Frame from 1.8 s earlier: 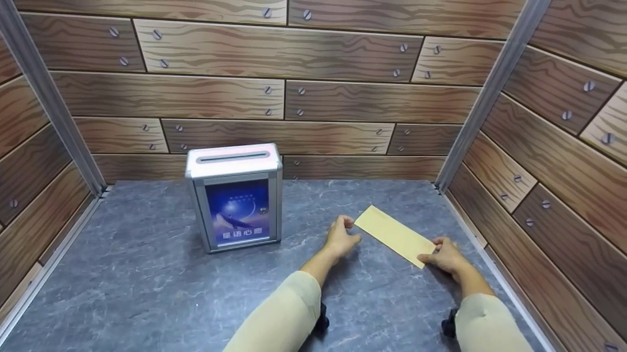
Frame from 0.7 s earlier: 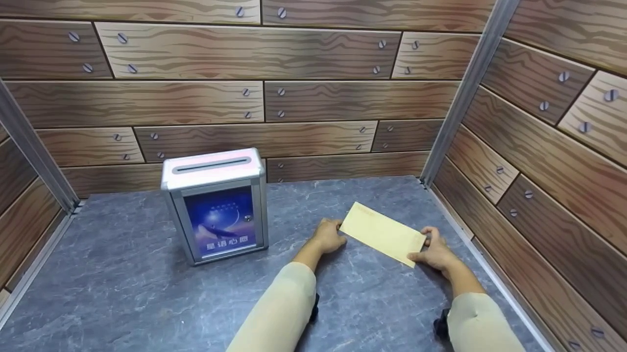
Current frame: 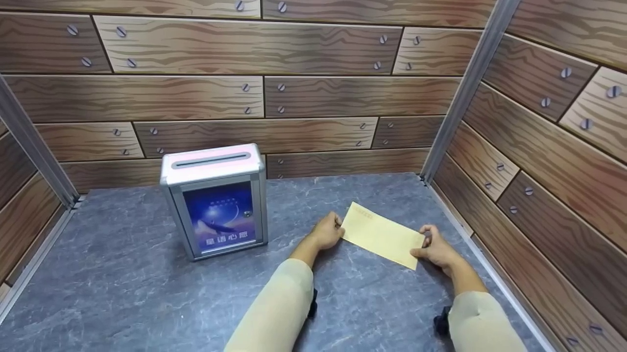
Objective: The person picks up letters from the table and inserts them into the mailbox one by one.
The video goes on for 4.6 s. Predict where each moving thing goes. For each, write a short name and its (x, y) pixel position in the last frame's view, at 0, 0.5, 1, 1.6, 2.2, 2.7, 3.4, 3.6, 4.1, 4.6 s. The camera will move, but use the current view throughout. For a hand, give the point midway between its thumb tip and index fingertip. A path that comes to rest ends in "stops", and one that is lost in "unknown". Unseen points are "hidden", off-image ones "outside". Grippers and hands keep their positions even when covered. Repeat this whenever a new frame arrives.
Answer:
tan paper envelope: (382, 236) (382, 236) (384, 235) (369, 231) (349, 231) (334, 243) (328, 244) (328, 245) (323, 239) (311, 234)
left hand: (350, 231) (348, 232) (350, 230) (338, 220) (329, 202) (324, 202) (317, 201) (313, 200) (307, 210) (295, 214)
right hand: (421, 246) (421, 245) (424, 243) (412, 245) (390, 264) (369, 275) (358, 211) (357, 208) (353, 208) (342, 210)

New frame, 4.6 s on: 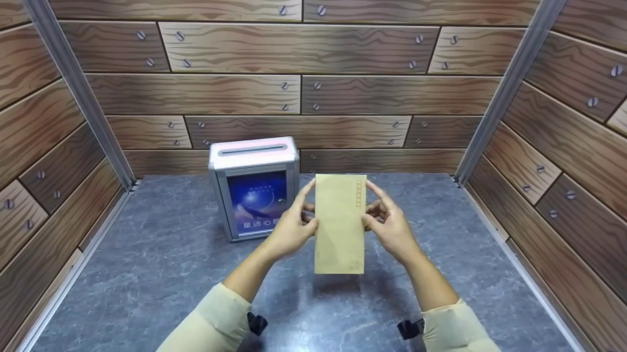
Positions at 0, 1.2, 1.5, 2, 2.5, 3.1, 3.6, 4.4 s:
tan paper envelope: (340, 224) (314, 207) (308, 196) (291, 166) (266, 136) (250, 113) (249, 114) (251, 126)
left hand: (326, 203) (299, 191) (292, 181) (271, 158) (244, 131) (227, 113) (229, 113) (233, 125)
right hand: (371, 203) (349, 193) (344, 182) (330, 156) (308, 126) (295, 104) (292, 105) (289, 119)

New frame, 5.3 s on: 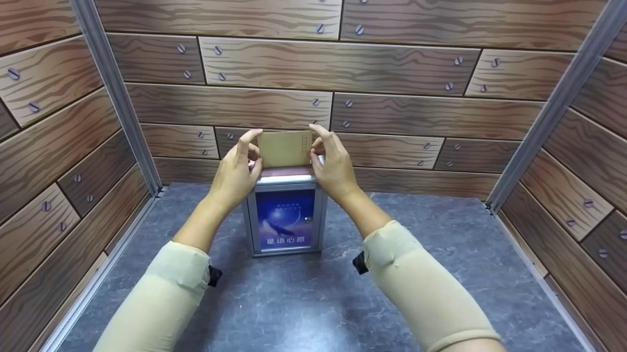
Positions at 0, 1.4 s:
tan paper envelope: (285, 151) (289, 164)
left hand: (271, 151) (275, 167)
right hand: (321, 145) (322, 166)

